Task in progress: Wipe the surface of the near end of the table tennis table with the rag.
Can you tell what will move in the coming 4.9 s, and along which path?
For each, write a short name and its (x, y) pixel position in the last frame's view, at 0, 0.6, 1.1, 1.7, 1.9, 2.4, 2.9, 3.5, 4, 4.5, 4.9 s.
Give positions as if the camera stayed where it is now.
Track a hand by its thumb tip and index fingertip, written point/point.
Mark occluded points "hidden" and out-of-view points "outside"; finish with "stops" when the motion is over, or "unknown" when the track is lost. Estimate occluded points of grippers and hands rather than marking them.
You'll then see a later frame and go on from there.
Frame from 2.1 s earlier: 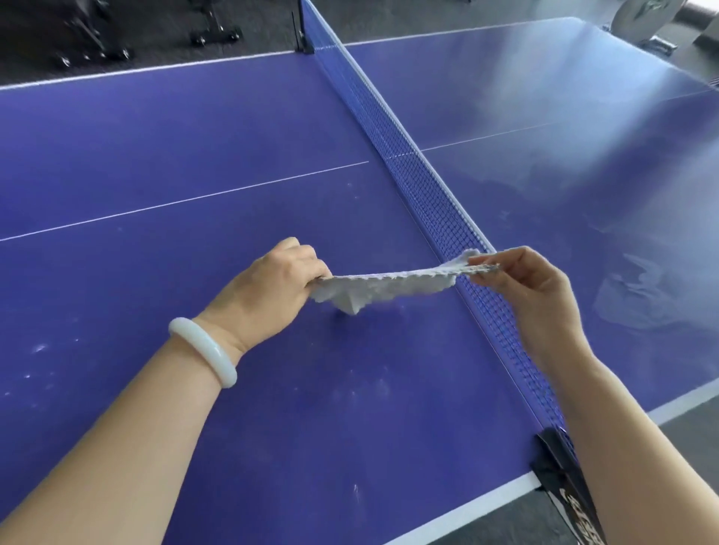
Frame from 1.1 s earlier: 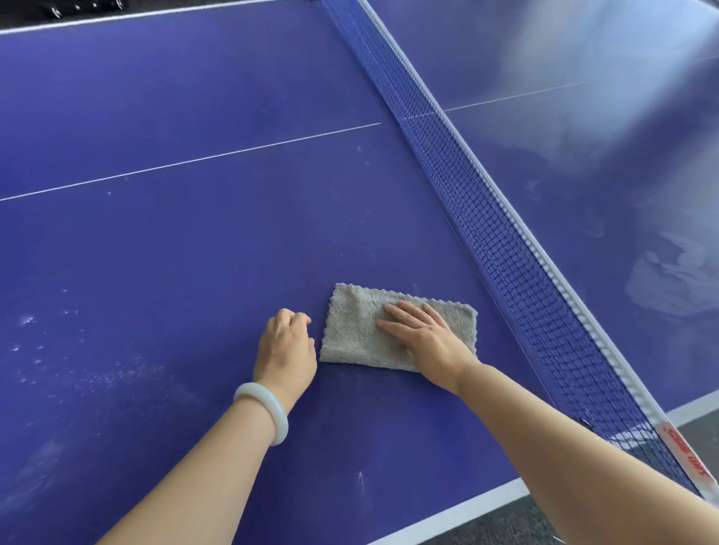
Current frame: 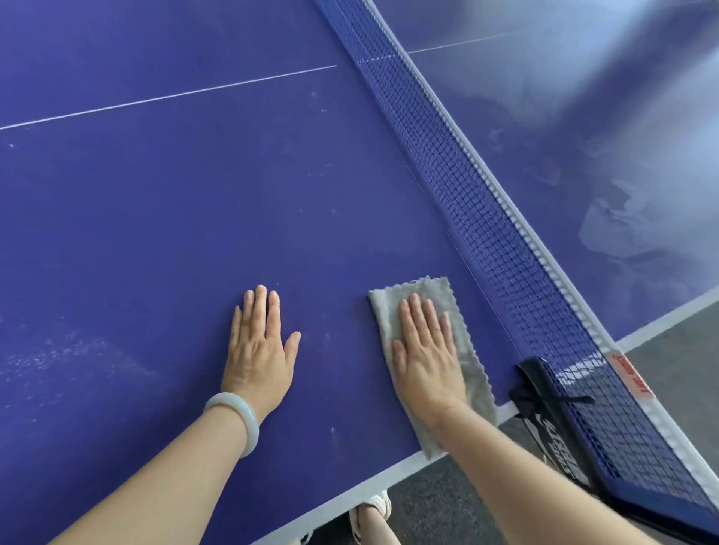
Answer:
gray scalloped-edge rag: (433, 362) (402, 359) (317, 444) (401, 305) (348, 344) (390, 212) (387, 190) (392, 197) (397, 218) (381, 155) (342, 95)
left hand: (294, 333)/(267, 295) (286, 330)/(268, 296) (255, 324)/(265, 293) (230, 303)/(227, 271) (234, 266)/(222, 239) (239, 251)/(220, 226) (237, 251)/(219, 225) (233, 247)/(219, 229) (237, 248)/(222, 235) (248, 172)/(223, 166) (249, 179)/(223, 170)
right hand: (401, 338)/(410, 300) (377, 334)/(377, 298) (297, 436)/(292, 379) (382, 286)/(404, 252) (323, 334)/(310, 302) (372, 193)/(382, 166) (367, 172)/(375, 150) (371, 179)/(380, 155) (374, 205)/(378, 178) (360, 142)/(368, 113) (324, 82)/(322, 62)

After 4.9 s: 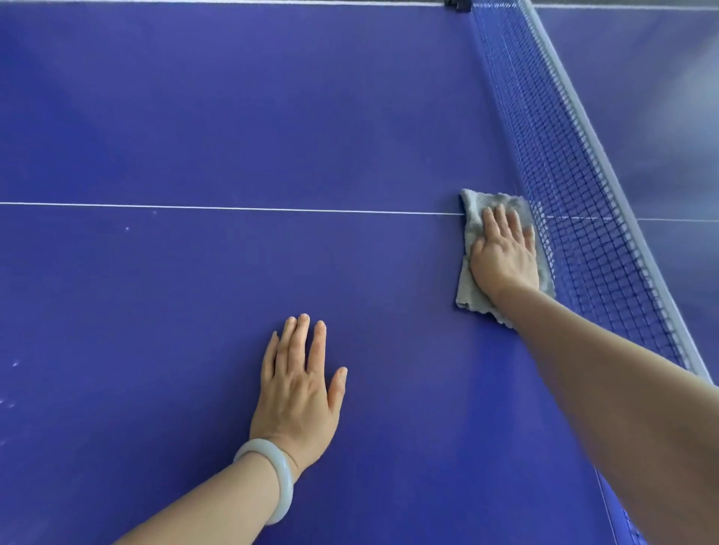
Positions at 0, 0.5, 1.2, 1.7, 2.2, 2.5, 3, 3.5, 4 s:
gray scalloped-edge rag: (503, 258) (508, 272) (453, 311) (508, 316) (476, 321) (425, 429) outside outside outside
left hand: (337, 365)/(313, 328) (337, 366)/(315, 329) (324, 370)/(314, 327) (322, 371)/(313, 326) (321, 371)/(313, 326) (321, 365)/(313, 322) (289, 461)/(302, 419) (339, 490)/(321, 437) (394, 532)/(364, 464)
right hand: (484, 238)/(490, 209) (484, 250)/(485, 219) (425, 294)/(429, 256) (478, 298)/(490, 262) (450, 298)/(460, 264) (387, 406)/(408, 358) outside/(334, 495) outside (446, 507)/(447, 446)

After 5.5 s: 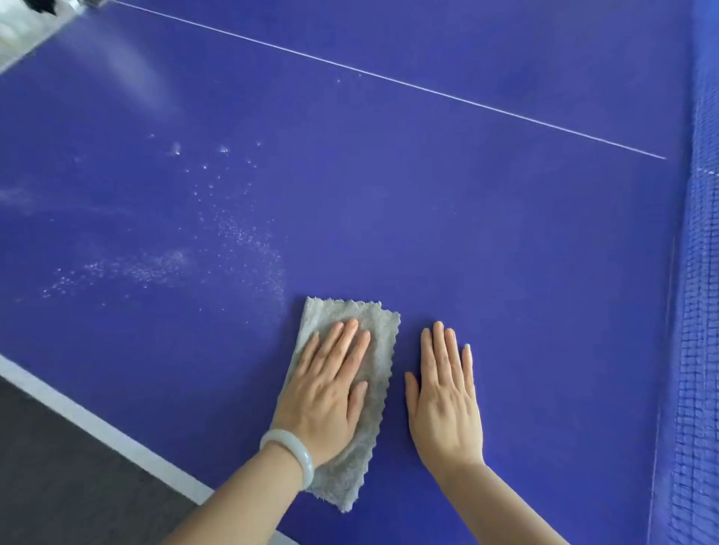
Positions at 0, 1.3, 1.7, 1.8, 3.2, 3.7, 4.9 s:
gray scalloped-edge rag: (339, 396) (237, 438) (237, 401) (219, 382) (249, 338) (232, 304) (255, 250)
left hand: (358, 378)/(360, 333) (263, 411)/(243, 365) (261, 380)/(264, 333) (245, 359)/(237, 314) (282, 338)/(299, 293) (262, 290)/(260, 251) (282, 234)/(281, 200)
right hand: (416, 370)/(432, 334) (415, 368)/(431, 327) (415, 369)/(429, 326) (413, 367)/(428, 325) (341, 291)/(365, 263) stops

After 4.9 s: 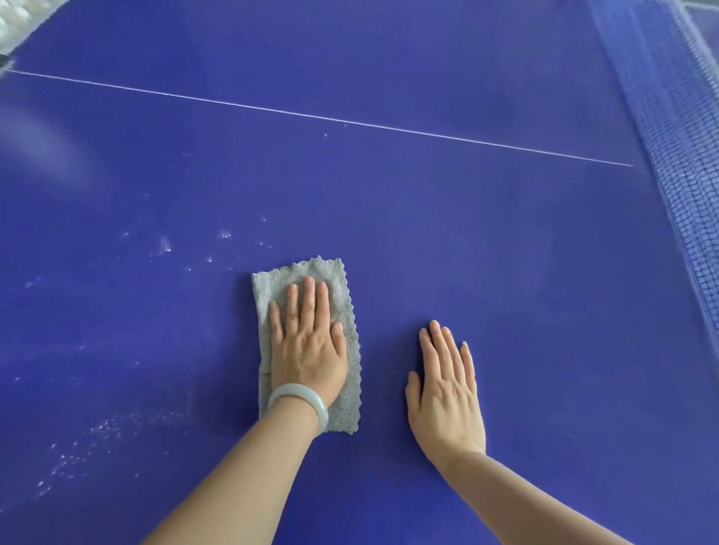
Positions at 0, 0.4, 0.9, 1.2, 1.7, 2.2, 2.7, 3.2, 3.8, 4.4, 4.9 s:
gray scalloped-edge rag: (307, 347) (350, 360) (442, 297) (389, 245) (483, 262) (339, 294) (339, 302) (365, 239) (340, 190) (350, 239) (328, 314)
left hand: (333, 321)/(319, 283) (380, 349)/(381, 306) (475, 299)/(496, 266) (417, 233)/(417, 201) (513, 262)/(528, 235) (367, 278)/(356, 248) (366, 286)/(359, 251) (394, 228)/(406, 198) (363, 181)/(375, 153) (379, 234)/(390, 207) (359, 304)/(355, 264)
right hand: (418, 370)/(427, 330) (517, 320)/(555, 304) (519, 317)/(559, 301) (519, 319)/(559, 303) (520, 316)/(558, 301) (519, 317)/(561, 305) (442, 246)/(466, 217) (428, 224)/(462, 206) stops

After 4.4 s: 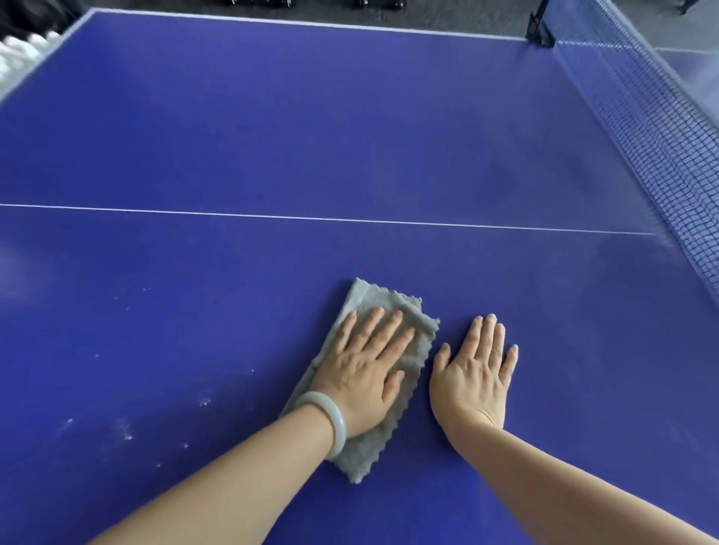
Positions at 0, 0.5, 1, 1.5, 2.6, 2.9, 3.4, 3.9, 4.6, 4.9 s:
gray scalloped-edge rag: (362, 376) (350, 504) (338, 539) outside outside outside outside outside outside outside
left hand: (397, 369)/(403, 326) (388, 482)/(374, 419) (376, 521)/(371, 452) (308, 535)/(302, 464) outside outside outside outside outside outside
right hand: (452, 346)/(488, 318) (451, 346)/(485, 319) (438, 393)/(456, 351) (414, 535)/(429, 469) (407, 529)/(426, 464) (405, 530)/(427, 467) outside outside outside outside

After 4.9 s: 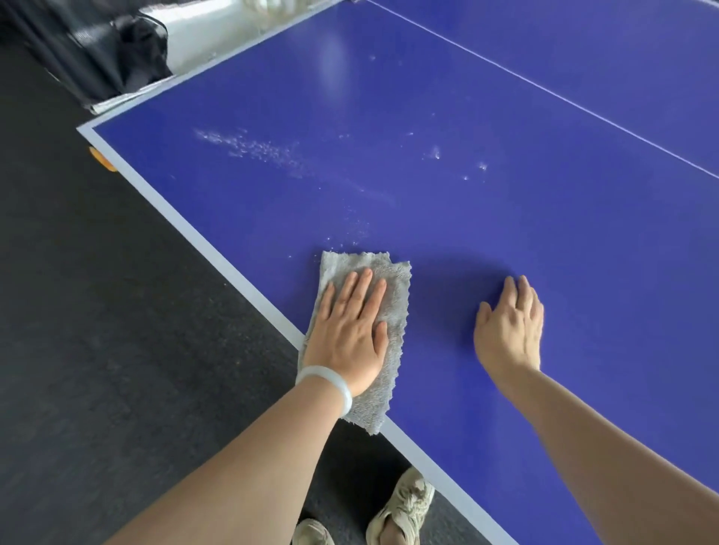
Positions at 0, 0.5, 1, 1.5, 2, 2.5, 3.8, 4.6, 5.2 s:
gray scalloped-edge rag: (355, 337) (335, 324) (383, 300) (323, 238) (324, 238) (282, 168) (295, 276) (231, 246) (178, 175)
left hand: (379, 318)/(376, 278) (354, 311)/(352, 272) (413, 292)/(414, 253) (346, 229)/(350, 199) (345, 229)/(350, 196) (298, 152)/(295, 128) (317, 257)/(300, 226) (247, 223)/(217, 206) (195, 155)/(165, 134)
right hand: (490, 307)/(515, 282) (466, 287)/(507, 272) (465, 286)/(508, 270) (464, 290)/(505, 273) (400, 220)/(419, 195) (386, 212)/(417, 199) (328, 212)/(318, 182) (295, 209)/(313, 187) (295, 202)/(291, 180)

